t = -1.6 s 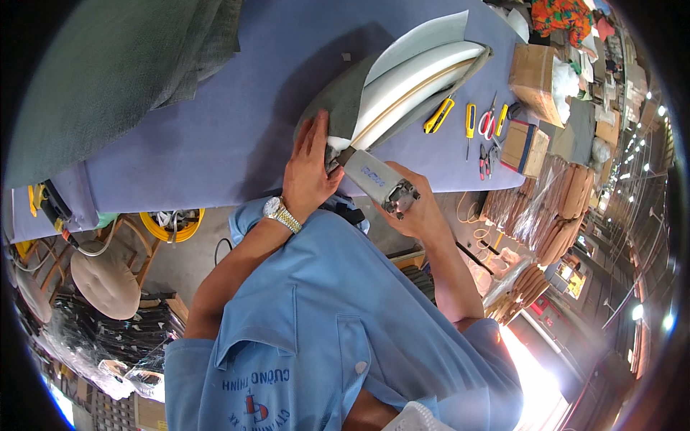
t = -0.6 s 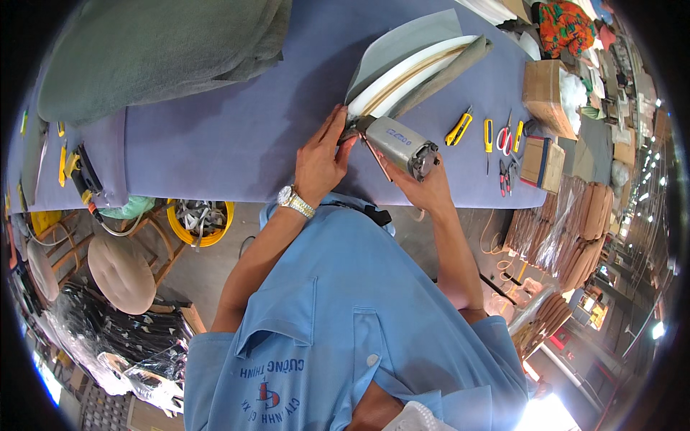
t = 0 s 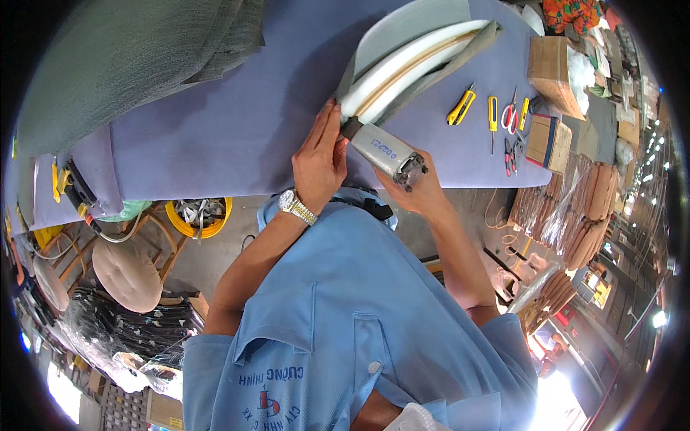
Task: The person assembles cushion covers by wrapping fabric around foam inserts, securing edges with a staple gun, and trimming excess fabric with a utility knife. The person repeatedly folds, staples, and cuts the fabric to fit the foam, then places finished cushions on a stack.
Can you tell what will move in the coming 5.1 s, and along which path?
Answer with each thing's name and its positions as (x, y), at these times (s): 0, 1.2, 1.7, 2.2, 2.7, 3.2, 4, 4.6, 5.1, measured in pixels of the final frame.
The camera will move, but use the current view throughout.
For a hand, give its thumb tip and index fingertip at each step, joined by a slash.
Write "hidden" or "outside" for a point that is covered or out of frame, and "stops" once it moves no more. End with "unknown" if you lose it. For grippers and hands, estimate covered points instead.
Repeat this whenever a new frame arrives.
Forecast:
green fabric-covered foam cushion: (408, 67) (420, 87) (450, 82) (553, 136) (569, 147) (567, 149) (555, 154) (436, 40) (500, 63)
silver pneumatic staple gun: (384, 152) (424, 183) (432, 143) (447, 152) stops
yellow-handled screwdriver: (493, 117) (493, 117) (493, 117) (482, 111) (584, 146) (636, 171) (508, 105) (501, 140) (501, 140)
left hand: (341, 137)/(336, 102) (361, 147)/(350, 109) (375, 153)/(380, 107) (538, 161)/(560, 115) (588, 178)/(557, 119) (599, 165)/(551, 130) (581, 134)/(561, 127) (455, 84)/(428, 51) (520, 139)/(471, 66)
right hand: (375, 177)/(379, 143) (423, 193)/(430, 162) (434, 144)/(433, 130) (475, 108)/(486, 99) (572, 145)/(561, 116) (611, 131)/(603, 119) (497, 97)/(489, 107) (455, 74)/(449, 58) (473, 118)/(446, 104)

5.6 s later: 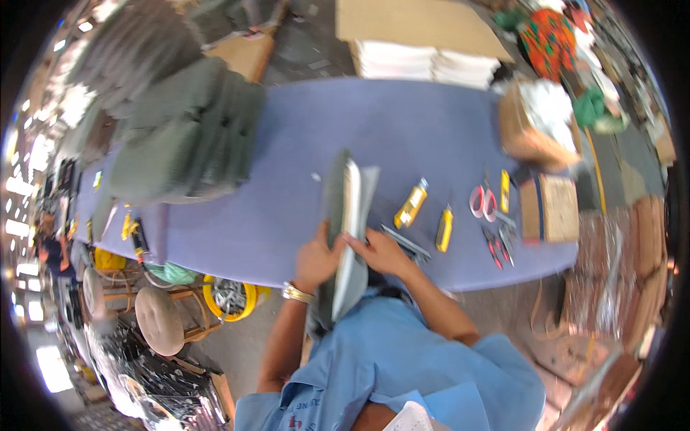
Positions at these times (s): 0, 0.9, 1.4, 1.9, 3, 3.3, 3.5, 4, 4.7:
green fabric-covered foam cushion: (345, 226) (328, 238) (333, 242) (332, 240) (337, 243) (336, 243) (334, 245) (340, 251) (340, 251)
yellow and black utility knife: (411, 205) (406, 206) (416, 176) (395, 168) (361, 187) (361, 190) (360, 193) (408, 183) (411, 227)
left hand: (345, 236)/(324, 223) (328, 171)/(322, 164) (335, 169)/(329, 164) (333, 164)/(330, 166) (335, 163)/(334, 167) (334, 163)/(334, 166) (332, 163)/(332, 165) (297, 170)/(297, 173) (300, 308)/(302, 305)
right hand: (349, 240)/(355, 237) (408, 216)/(402, 204) (416, 187)/(423, 178) (378, 159)/(376, 149) (347, 184)/(357, 170) (346, 188)/(356, 173) (346, 190)/(355, 176) (389, 177)/(399, 161) (414, 199)/(409, 188)

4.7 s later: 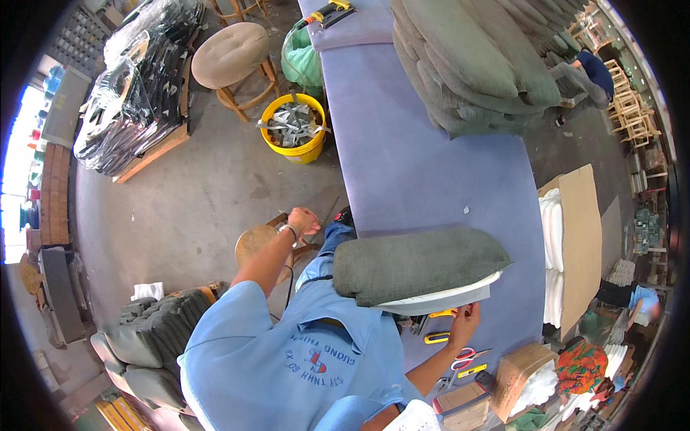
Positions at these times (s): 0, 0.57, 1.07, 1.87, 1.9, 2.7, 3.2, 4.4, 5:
green fabric-covered foam cushion: (418, 269) (418, 269) (449, 258) (424, 218) (423, 221) (422, 215) (452, 222) (446, 223) (440, 215)
left hand: (315, 214)/(318, 216) (360, 175)/(356, 166) (467, 223)/(463, 212) (349, 186)/(354, 194) (346, 190)/(352, 199) (339, 180)/(336, 191) (366, 176)/(379, 191) (369, 208)/(384, 223) (379, 241)/(388, 216)
right hand: (462, 304)/(468, 296) (459, 300)/(455, 291) (484, 265)/(466, 247) (398, 262)/(399, 251) (400, 266)/(400, 256) (463, 248)/(452, 249) (500, 246)/(488, 239) (404, 239)/(396, 260) (404, 224)/(396, 248)

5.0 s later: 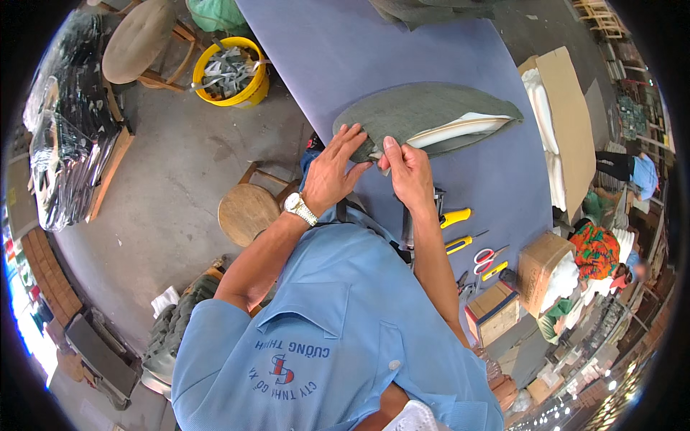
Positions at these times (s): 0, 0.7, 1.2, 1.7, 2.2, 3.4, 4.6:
green fabric-covered foam cushion: (429, 119) (427, 117) (430, 117) (438, 100) (434, 93) (435, 101) (435, 114)
silver pneumatic staple gun: (433, 207) (433, 207) (433, 207) (433, 207) (433, 207) (418, 203) (396, 167)
left hand: (363, 163)/(366, 133) (364, 163)/(359, 137) (367, 158)/(363, 123) (352, 132)/(354, 100) (349, 116)/(343, 95) (362, 121)/(352, 91) (358, 143)/(359, 102)
right hand: (387, 138)/(385, 166) (384, 134)/(385, 165) (391, 140)/(389, 171) (370, 114)/(369, 138) (363, 114)/(360, 131) (407, 220)/(422, 208) (378, 190)/(383, 178)

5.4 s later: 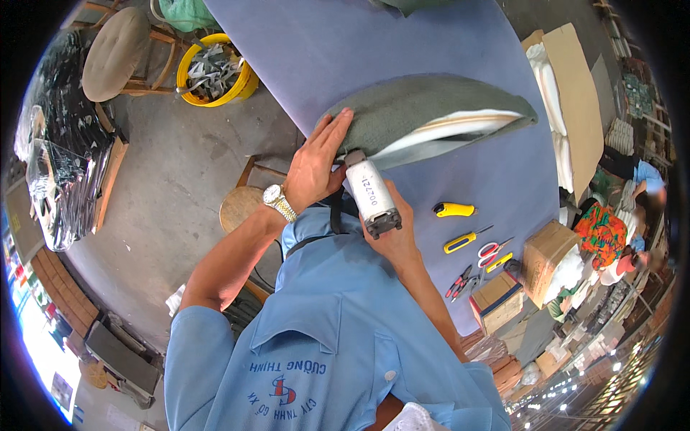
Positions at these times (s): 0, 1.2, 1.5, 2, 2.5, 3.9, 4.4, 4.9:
green fabric-covered foam cushion: (429, 119) (433, 110) (437, 110) (430, 129) (431, 130) (418, 133) (420, 138) (396, 147)
silver pneumatic staple gun: (371, 194) (361, 180) (378, 183) (417, 193) (428, 207) stops
left hand: (344, 161)/(350, 111) (336, 146)/(342, 98) (342, 148)/(346, 101) (354, 174)/(373, 128) (353, 180)/(376, 139) (335, 186)/(367, 154) (324, 181)/(358, 147) (268, 161)/(300, 123)
right hand: (360, 213)/(369, 179) (349, 196)/(361, 170) (367, 198)/(379, 179) (400, 195)/(422, 175) (465, 167)/(465, 162) (488, 151)/(482, 158) (487, 157)/(477, 165) (458, 178)/(445, 179)

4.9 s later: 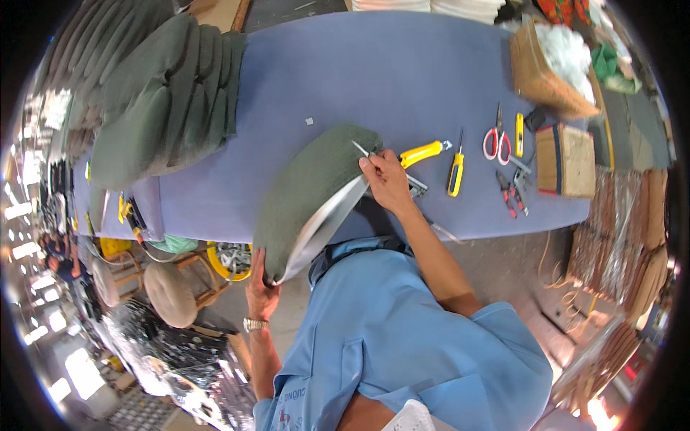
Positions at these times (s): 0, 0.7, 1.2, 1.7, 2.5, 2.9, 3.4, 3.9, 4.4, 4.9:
green fabric-covered foam cushion: (313, 199) (302, 210) (296, 191) (313, 181) (320, 186) (309, 197) (310, 216) (318, 225) (305, 215) (305, 215)
yellow and black utility knife: (423, 153) (423, 153) (423, 153) (423, 153) (423, 153) (423, 153) (423, 153) (423, 153) (433, 146) (370, 123)
left hand: (276, 279)/(262, 249) (293, 267)/(289, 206) (329, 228)/(343, 172) (316, 220)/(351, 179) (333, 170)/(347, 155) (325, 194)/(343, 163) (328, 184)/(347, 171) (322, 177)/(341, 167) (326, 149)/(342, 136) (346, 130)/(375, 136)
right hand: (363, 161)/(367, 168) (346, 191)/(352, 196) (355, 186)/(358, 192) (357, 191)/(353, 201) (346, 191)/(348, 197) (341, 199)/(352, 198) (350, 184)/(354, 186) (360, 165)/(366, 169) (407, 153)/(414, 147) (347, 175)/(354, 142)

